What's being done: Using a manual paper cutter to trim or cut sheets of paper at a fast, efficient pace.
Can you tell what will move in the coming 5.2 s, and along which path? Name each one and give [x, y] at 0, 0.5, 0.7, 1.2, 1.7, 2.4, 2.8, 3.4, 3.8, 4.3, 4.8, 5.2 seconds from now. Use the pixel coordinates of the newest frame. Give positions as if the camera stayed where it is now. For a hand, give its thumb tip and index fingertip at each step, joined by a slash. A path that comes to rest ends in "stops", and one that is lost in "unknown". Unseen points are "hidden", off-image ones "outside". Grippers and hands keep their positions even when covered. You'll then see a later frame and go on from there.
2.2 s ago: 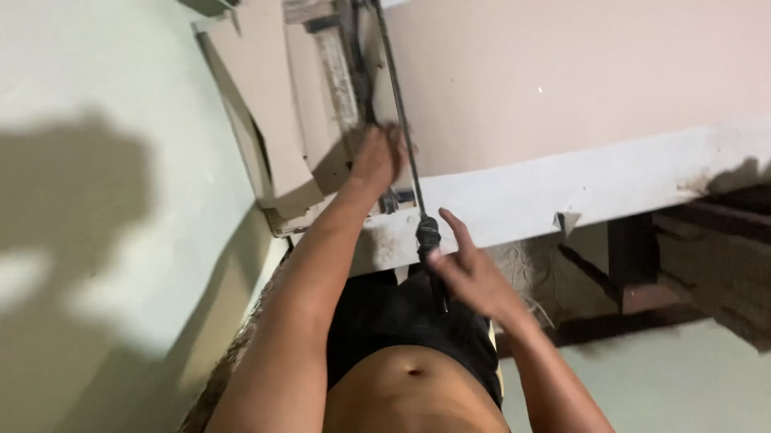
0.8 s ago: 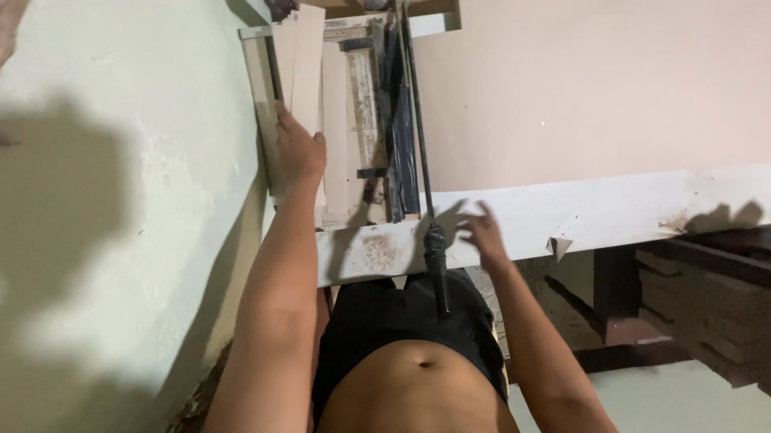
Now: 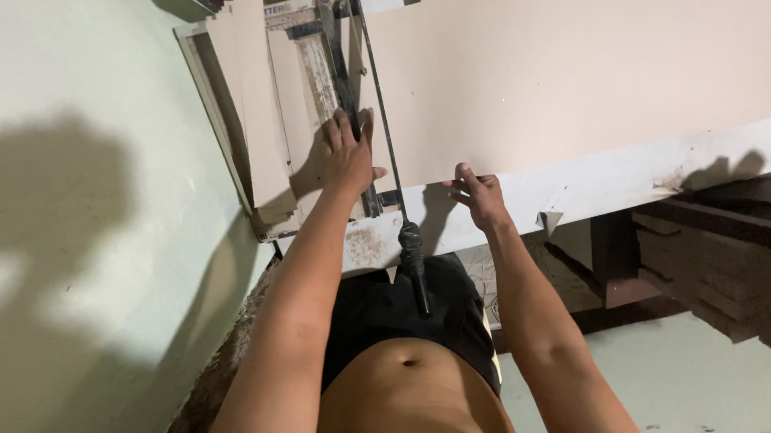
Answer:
paper cutter blade arm with black handle: [399, 192] [395, 187] [399, 177] [399, 191] stops
large beige paper sheet: [566, 78] [551, 85] [551, 85] [551, 85] [554, 66] [556, 87] [563, 70] [570, 112] [548, 78] stops
beige paper strip: hidden hidden [374, 94] [330, 114] [254, 96] hidden hidden hidden hidden hidden hidden hidden
beige paper strip: hidden hidden hidden hidden hidden hidden hidden hidden hidden hidden [366, 99] [259, 88]
left hand: [385, 171]/[364, 118] [372, 170]/[358, 111] [372, 173]/[361, 111] [375, 195]/[369, 205] [302, 181]/[311, 177] [356, 181]/[363, 177] [358, 187]/[364, 179] [375, 180]/[372, 166] [380, 164]/[363, 106] [363, 162]/[357, 97] [347, 161]/[371, 126] [306, 171]/[313, 174]
right hand: [461, 167]/[455, 174] [386, 268]/[411, 215] [407, 252]/[410, 213] [419, 257]/[423, 221] [478, 158]/[480, 161] [489, 173]/[496, 177] [494, 162]/[501, 165] [480, 204]/[488, 203] [461, 170]/[462, 171] [382, 259]/[411, 206] [407, 253]/[429, 213] [475, 162]/[486, 173]

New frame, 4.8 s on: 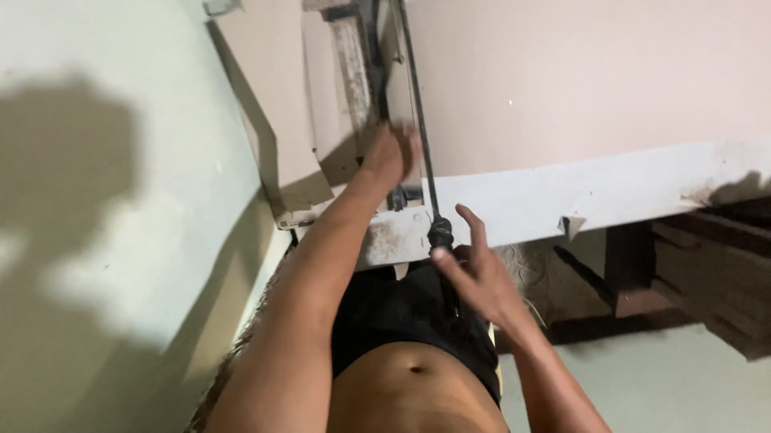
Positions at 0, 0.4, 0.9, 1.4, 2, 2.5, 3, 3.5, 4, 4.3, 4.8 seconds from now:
paper cutter blade arm with black handle: [432, 190] [432, 188] [432, 188] [425, 176] [431, 185] [431, 185] [429, 184] [439, 186] stops
large beige paper sheet: [590, 78] [590, 78] [593, 89] [601, 83] [601, 83] [589, 82] [605, 74] [605, 74] [605, 74] [609, 78] [592, 95]
stack of beige paper strips: [272, 96] [277, 80] [282, 90] [282, 90] [282, 90] [282, 90] [282, 90] [282, 90] [284, 88] [285, 92] [293, 90]
beige paper strip: [400, 90] [288, 72] hidden hidden hidden hidden hidden hidden hidden hidden hidden
beige paper strip: hidden hidden hidden [397, 82] [340, 94] hidden hidden hidden hidden hidden hidden
beige paper strip: hidden hidden hidden hidden hidden hidden hidden [403, 93] [293, 71] hidden hidden
left hand: [375, 153]/[403, 118] [330, 160]/[336, 164] [409, 163]/[394, 113] [400, 162]/[394, 97] [382, 191]/[378, 196] [404, 159]/[397, 110] [399, 162]/[391, 96] [419, 160]/[419, 153] [334, 175]/[332, 158] [338, 164]/[266, 128] [347, 162]/[320, 110]
right hand: [439, 252]/[461, 212] [506, 161]/[514, 173] [479, 168]/[474, 176] [423, 246]/[437, 210] [504, 172]/[517, 174] [480, 169]/[476, 173] [418, 250]/[441, 212] [441, 256]/[459, 217] [467, 213]/[467, 197] [517, 154]/[534, 166] [502, 182]/[505, 184]

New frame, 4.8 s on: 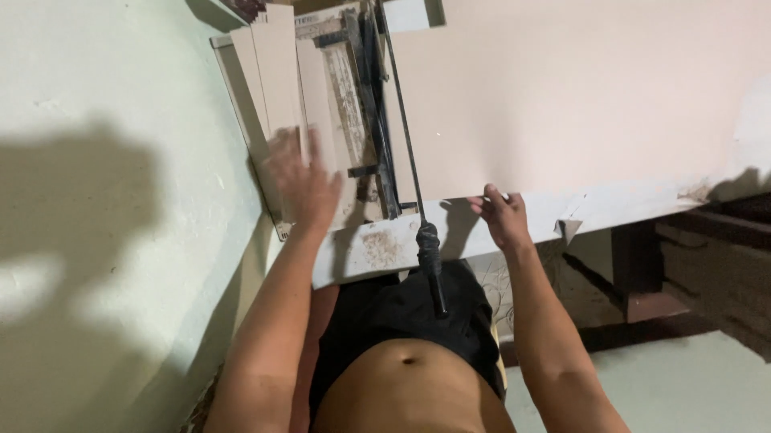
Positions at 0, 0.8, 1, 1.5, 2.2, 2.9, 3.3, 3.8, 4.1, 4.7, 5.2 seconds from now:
large beige paper sheet: [566, 102] [556, 92] [556, 92] [556, 92] [539, 93] [562, 93] [562, 93] [562, 93] [557, 114] [540, 90] [540, 90]
beige paper strip: hidden hidden [386, 102] [371, 115] hidden hidden hidden hidden hidden hidden hidden
beige paper strip: hidden hidden hidden hidden hidden [398, 109] [364, 130] [320, 110] hidden hidden hidden
left hand: [337, 174]/[309, 127] [390, 172]/[383, 115] [389, 174]/[385, 116] [392, 195]/[385, 206] [403, 177]/[388, 128] [395, 175]/[393, 118] [387, 215]/[398, 211] [320, 186]/[329, 183] [380, 183]/[380, 162] [397, 178]/[386, 116] [400, 173]/[391, 118]
right hand: [489, 189]/[494, 190] [421, 220]/[449, 185] [418, 247]/[429, 212] [466, 207]/[477, 200] [474, 179]/[471, 185] [417, 259]/[437, 217] [432, 150]/[425, 155] [511, 171]/[520, 185] [514, 189]/[521, 197] [468, 200]/[469, 197] [418, 263]/[439, 221]

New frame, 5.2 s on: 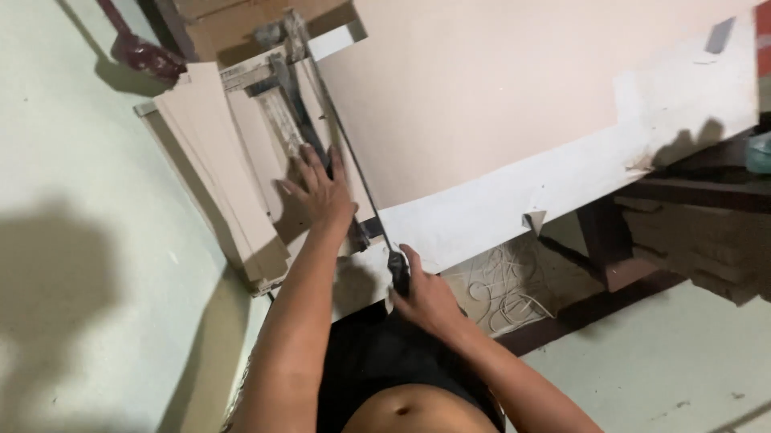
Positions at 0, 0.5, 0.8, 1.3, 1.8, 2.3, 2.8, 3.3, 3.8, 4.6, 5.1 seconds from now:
large beige paper sheet: [476, 94] [482, 101] [462, 117] [467, 105] [467, 105] [467, 105] [631, 54] [587, 72] [547, 69] [478, 117] [447, 114]
beige paper strip: [323, 126] [227, 161] hidden hidden hidden hidden hidden hidden hidden hidden hidden
left hand: [356, 204]/[336, 153] [295, 243]/[297, 250] [304, 220]/[310, 204] [353, 204]/[330, 152] [359, 199]/[344, 159] [295, 238]/[290, 229] [252, 169]/[188, 164] [283, 217]/[209, 196] [281, 231]/[215, 215] [310, 231]/[267, 201] [361, 210]/[339, 156]
right hand: [392, 293]/[404, 245] [463, 175]/[466, 185] [441, 199]/[442, 208] [414, 221]/[418, 215] [392, 302]/[407, 248] [480, 186]/[486, 187] [698, 86]/[701, 97] outside [506, 164]/[513, 175] [433, 207]/[440, 214] [397, 197]/[399, 209]

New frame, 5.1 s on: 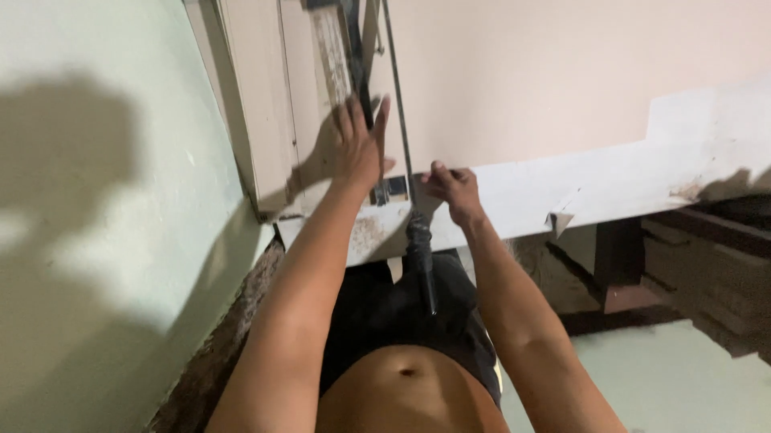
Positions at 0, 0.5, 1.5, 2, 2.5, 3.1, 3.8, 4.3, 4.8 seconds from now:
paper cutter blade arm with black handle: [411, 183] [410, 180] [411, 179] [411, 179] [407, 168] [416, 180] stops
large beige paper sheet: [512, 78] [517, 80] [531, 75] [508, 78] [516, 69] [522, 74] [504, 74] [504, 74] [503, 88]
beige paper strip: hidden hidden hidden hidden [383, 70] [327, 89] hidden hidden hidden
left hand: [391, 161]/[384, 95] [379, 151]/[378, 81] [329, 179]/[339, 172] [395, 156]/[379, 85] [386, 154]/[379, 84] [355, 171]/[352, 175] [386, 154]/[378, 85] [396, 142]/[396, 107] [349, 159]/[355, 154]
right hand: [431, 158]/[428, 171] [396, 248]/[429, 200] [505, 162]/[508, 176] [472, 159]/[467, 173] [411, 243]/[422, 203] [496, 155]/[497, 167] [423, 222]/[445, 186] [415, 258]/[445, 211] [487, 168]/[491, 180]

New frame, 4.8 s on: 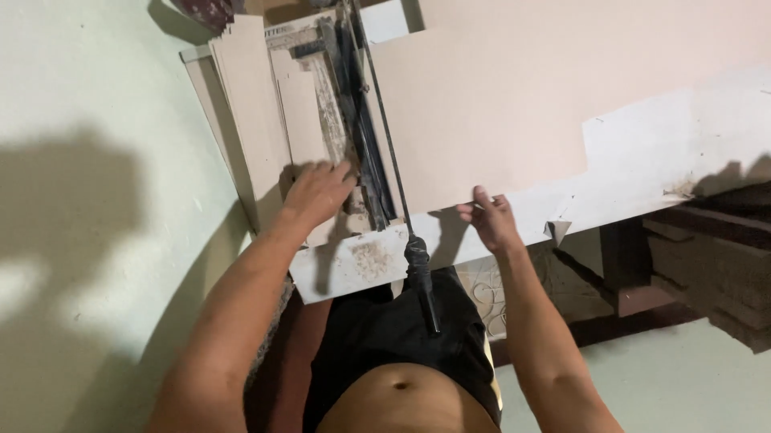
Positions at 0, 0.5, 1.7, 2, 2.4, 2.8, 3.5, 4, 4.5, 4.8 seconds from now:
large beige paper sheet: [479, 113] [456, 101] [464, 105] [455, 102] [451, 101] [451, 101] [444, 112] [451, 107] [451, 107] [445, 126]
beige paper strip: hidden hidden hidden hidden hidden hidden hidden [369, 112] [368, 122] [302, 124]
left hand: [341, 192]/[347, 187] [377, 182]/[363, 124] [344, 197]/[348, 200] [376, 180]/[366, 125] [375, 181]/[362, 123] [386, 175]/[384, 143] [383, 187]/[367, 134] [368, 183]/[365, 126] [398, 186]/[392, 197] [328, 203]/[342, 196]
right hand: [474, 188]/[480, 198] [433, 201]/[434, 205] [474, 180]/[478, 192] [446, 184]/[444, 194] [397, 270]/[420, 226] [407, 282]/[427, 241] [446, 191]/[446, 197] [403, 262]/[422, 232] [449, 207]/[465, 208] [449, 203]/[453, 209]

